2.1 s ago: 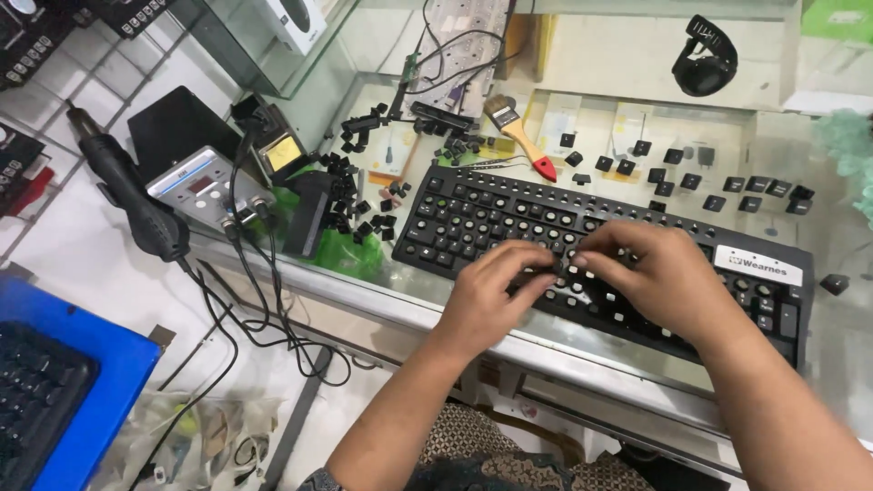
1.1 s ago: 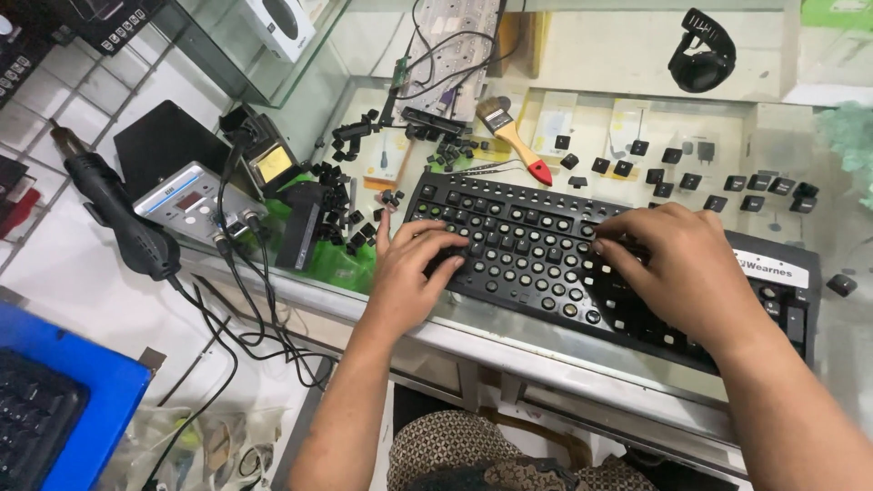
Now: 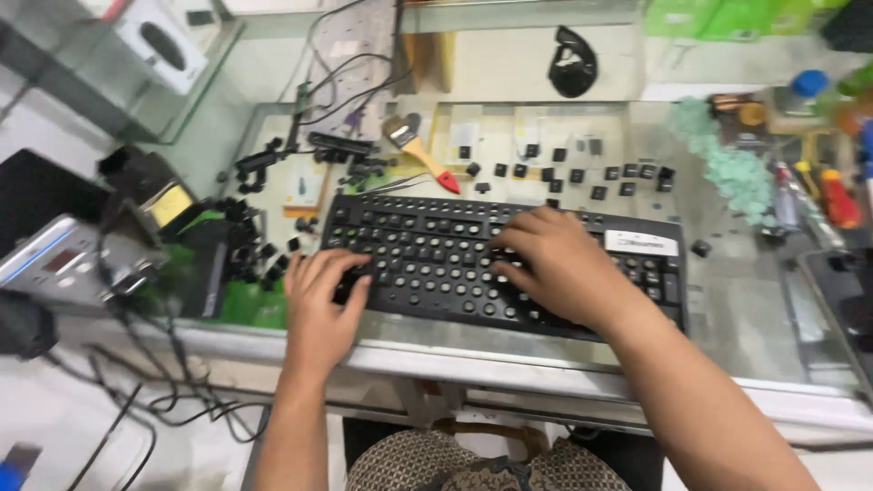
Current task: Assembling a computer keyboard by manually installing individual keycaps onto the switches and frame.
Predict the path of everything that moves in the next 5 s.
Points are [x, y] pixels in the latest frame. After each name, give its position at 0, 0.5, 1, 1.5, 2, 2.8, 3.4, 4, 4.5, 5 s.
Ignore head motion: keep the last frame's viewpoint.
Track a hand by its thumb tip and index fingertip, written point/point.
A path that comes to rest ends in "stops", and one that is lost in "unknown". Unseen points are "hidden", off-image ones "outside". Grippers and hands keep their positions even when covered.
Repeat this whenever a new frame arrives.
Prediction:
long black Shift keycap: [256, 162] [256, 162] [256, 162] [256, 162] [253, 149] [247, 124] [491, 260] [525, 298] [522, 306] [519, 299]
left hand: [367, 278]/[368, 261] [367, 278]/[370, 262] [397, 195]/[398, 177] [447, 147]/[450, 135] [225, 169]/[250, 154] [243, 130]/[239, 130] [486, 255]/[473, 247] [506, 294]/[515, 284] [506, 301]/[516, 300] [504, 297]/[515, 305]
right hand: [495, 269]/[496, 253] [498, 263]/[498, 250] [509, 250]/[506, 244] [527, 244]/[521, 234] [519, 249]/[512, 231] [533, 228]/[530, 222] [513, 263]/[506, 246] [557, 302]/[547, 285] [545, 307]/[542, 299] [546, 308]/[537, 304]

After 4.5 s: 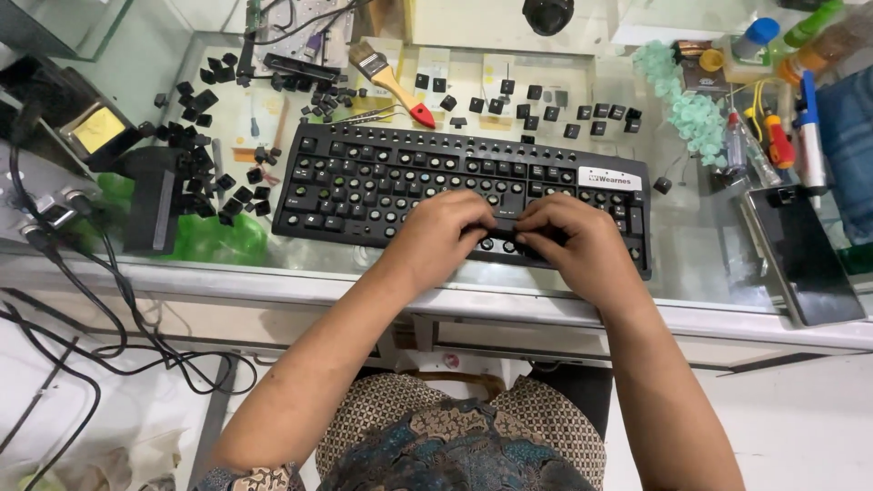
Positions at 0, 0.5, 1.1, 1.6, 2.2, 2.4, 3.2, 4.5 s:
wide black keycap: [203, 101] [203, 101] [200, 87] [197, 77] [431, 247] [434, 271] [431, 275] [296, 192]
left hand: [483, 234]/[493, 231] [481, 231]/[491, 238] [230, 123]/[245, 106] [182, 92]/[199, 77] [435, 262]/[433, 234] [438, 287]/[437, 261] [425, 295]/[430, 279] [286, 197]/[301, 190]
right hand: [523, 236]/[520, 228] [523, 239]/[515, 234] [522, 233]/[516, 226] [522, 235]/[517, 231] [449, 283]/[449, 251] [446, 293]/[446, 272] [451, 304]/[460, 274] [443, 298]/[446, 265]

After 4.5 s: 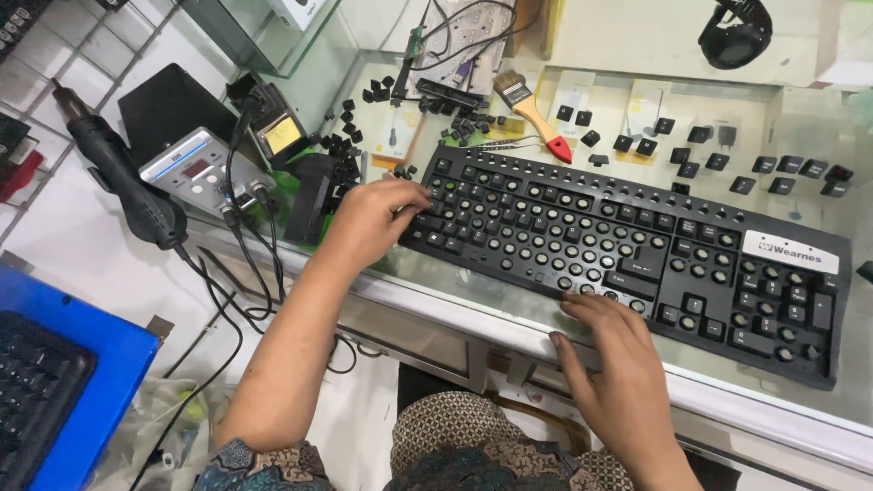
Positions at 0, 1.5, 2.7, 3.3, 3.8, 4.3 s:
small black keycap: hidden hidden [368, 126] [530, 284] [517, 293] [454, 182]
left hand: [415, 211]/[429, 206] [413, 215]/[424, 209] [369, 122]/[371, 124] [516, 289]/[518, 276] [511, 304]/[510, 296] [425, 249]/[425, 239]
right hand: [550, 343]/[561, 309] [552, 343]/[560, 309] [559, 343]/[564, 312] [545, 321]/[552, 300] [515, 311]/[518, 292] [453, 185]/[446, 174]

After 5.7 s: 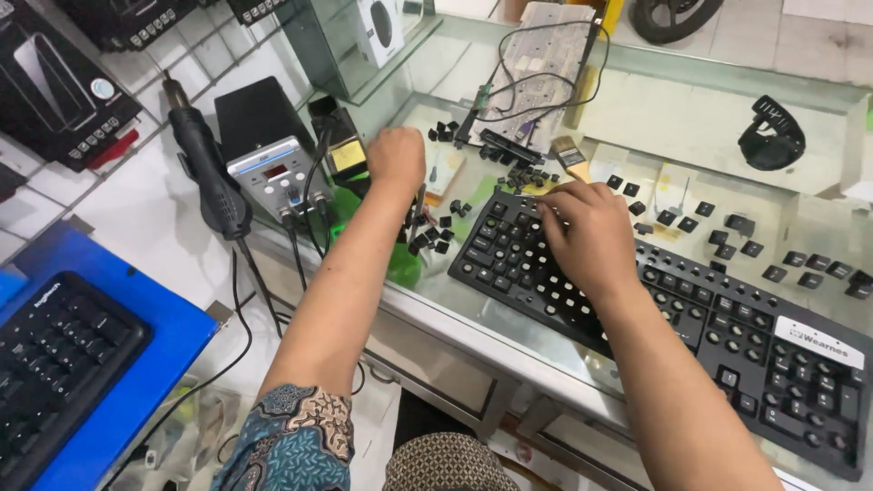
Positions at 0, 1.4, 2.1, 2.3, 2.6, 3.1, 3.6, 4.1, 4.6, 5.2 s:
small black keycap: hidden [523, 201] [601, 184] [593, 242] [597, 259] [570, 284] stops
left hand: [408, 149]/[413, 153] [503, 198]/[506, 190] [479, 209]/[495, 208] [484, 210]/[498, 213] [528, 273]/[536, 275] [536, 275]/[559, 271] [562, 286]/[568, 287] stops
right hand: [542, 208]/[539, 204] [537, 214]/[535, 192] [598, 196]/[594, 172] [596, 254]/[589, 234] [609, 270]/[598, 253] [582, 298]/[571, 284] [578, 291]/[572, 285] stops

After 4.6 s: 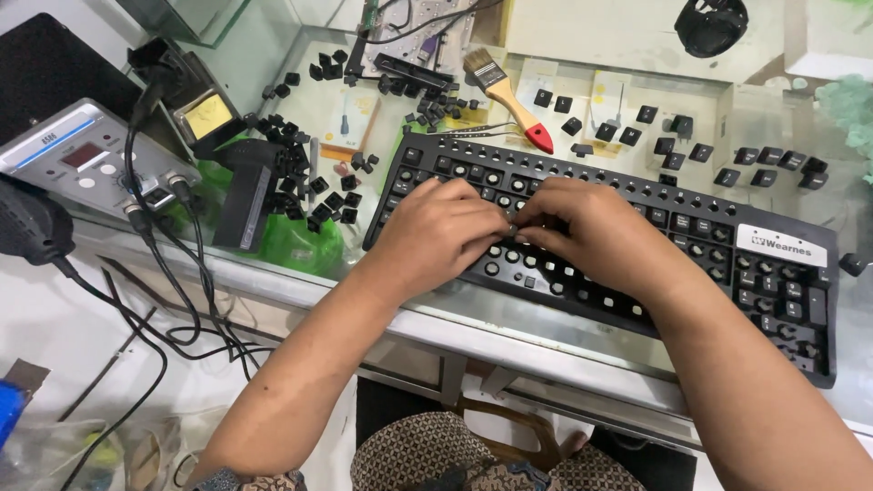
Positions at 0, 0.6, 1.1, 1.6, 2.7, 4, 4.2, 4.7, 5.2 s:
small black keycap: hidden hidden hidden hidden hidden hidden [395, 119] [532, 208] [529, 208]
left hand: [495, 231]/[509, 227] [495, 233]/[507, 232] [497, 240]/[503, 222] [500, 234]/[508, 224] [496, 236]/[498, 225] [254, 90]/[254, 100] [403, 137]/[400, 109] [525, 217]/[539, 199] [511, 208]/[524, 195]
right hand: [522, 233]/[520, 223] [519, 231]/[517, 225] [525, 232]/[522, 222] [526, 241]/[524, 227] [512, 248]/[514, 236] [532, 228]/[527, 214] [526, 214]/[520, 210] [531, 212]/[516, 187] [533, 226]/[520, 194]

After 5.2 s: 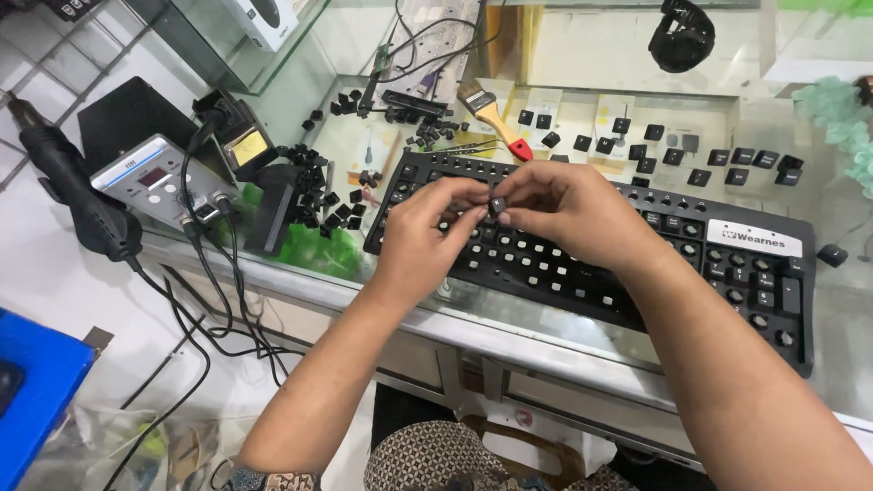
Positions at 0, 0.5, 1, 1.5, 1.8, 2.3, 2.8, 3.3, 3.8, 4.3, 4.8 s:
small black keycap: [496, 206] [524, 233] [521, 236] [522, 242] [519, 240] hidden hidden hidden hidden hidden hidden
small black keycap: hidden hidden hidden hidden hidden hidden [326, 113] [478, 206] [602, 147] [609, 169] [609, 169]
left hand: [481, 206]/[487, 193] [482, 235]/[496, 236] [475, 248]/[498, 239] [473, 249]/[495, 241] [477, 252]/[495, 243] [360, 137]/[370, 117] [321, 114]/[316, 100] [482, 220]/[477, 188] [450, 195]/[455, 171] [324, 103]/[334, 95] [329, 117]/[329, 111]
right hand: [502, 222]/[490, 195] [534, 242]/[528, 232] [532, 240]/[528, 234] [530, 248]/[535, 238] [526, 245]/[542, 243] [535, 204]/[535, 202] [549, 191]/[543, 180] [496, 211]/[484, 192] [612, 149]/[613, 135] [616, 170]/[614, 165] [615, 148]/[620, 144]

